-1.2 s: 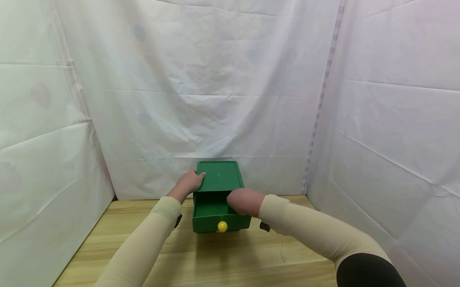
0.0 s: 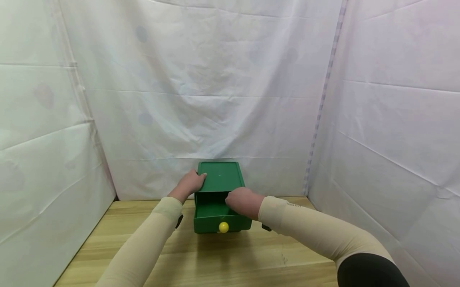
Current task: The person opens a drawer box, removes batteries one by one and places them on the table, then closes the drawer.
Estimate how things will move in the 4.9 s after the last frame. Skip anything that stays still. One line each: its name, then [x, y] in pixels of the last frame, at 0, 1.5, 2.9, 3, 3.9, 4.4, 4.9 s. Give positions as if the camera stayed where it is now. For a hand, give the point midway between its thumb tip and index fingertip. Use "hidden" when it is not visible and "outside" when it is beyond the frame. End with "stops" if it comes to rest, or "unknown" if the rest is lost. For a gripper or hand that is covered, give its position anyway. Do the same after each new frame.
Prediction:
small battery: hidden hidden [239, 194] [239, 193] [245, 184] [249, 180] [253, 178]
right hand: [237, 209] [236, 214] [235, 198] [236, 197] [242, 189] [246, 184] [250, 182]

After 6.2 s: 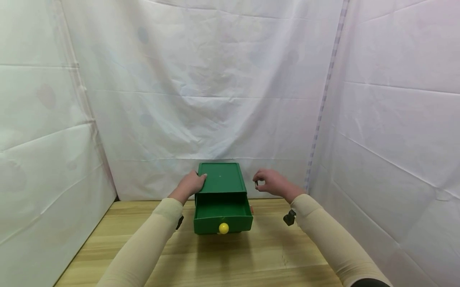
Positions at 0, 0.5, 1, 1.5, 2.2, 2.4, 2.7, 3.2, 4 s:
small battery: [257, 183] [258, 187] [258, 191] [257, 195] [257, 197] [257, 199] [257, 201] [256, 203] [257, 205]
right hand: [254, 186] [255, 190] [255, 194] [256, 197] [255, 200] [256, 201] [256, 203] [255, 207] [255, 209]

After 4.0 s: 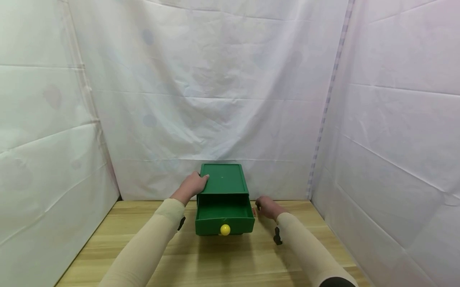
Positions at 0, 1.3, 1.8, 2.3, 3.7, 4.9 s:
right hand: [257, 211] [256, 215] [255, 215] [255, 214] [241, 220] [225, 238]

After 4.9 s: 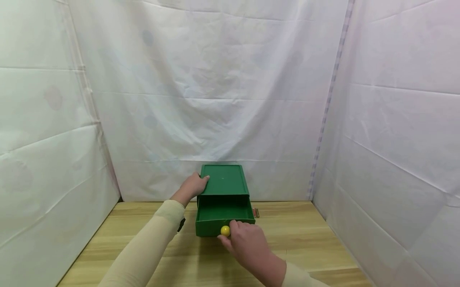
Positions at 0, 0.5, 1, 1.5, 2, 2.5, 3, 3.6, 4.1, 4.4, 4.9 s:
green drawer with yellow knob: [224, 222] [224, 222] [223, 223] [223, 221] [223, 216] [222, 213] [222, 210] [222, 205] [222, 204] stops
right hand: [226, 239] [224, 238] [223, 237] [223, 234] [223, 229] [222, 225] [222, 220] [223, 215] [222, 213] [223, 212] [222, 209]

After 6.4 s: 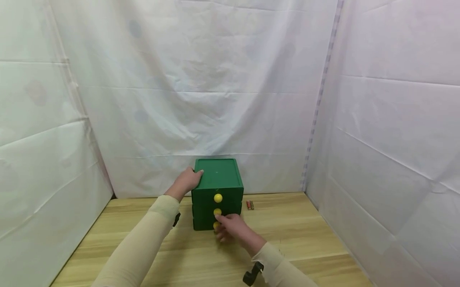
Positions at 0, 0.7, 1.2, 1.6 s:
right hand: [215, 223] [214, 216] stops

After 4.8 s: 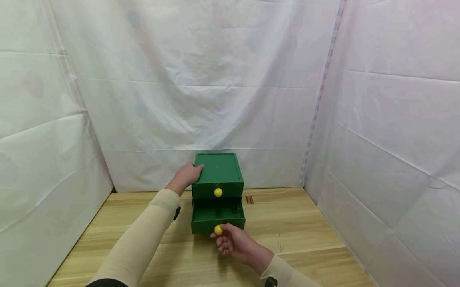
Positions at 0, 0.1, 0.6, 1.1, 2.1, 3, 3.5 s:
right hand: [214, 233] [214, 234] [215, 236] [215, 238] [215, 240] [217, 251] [225, 225]

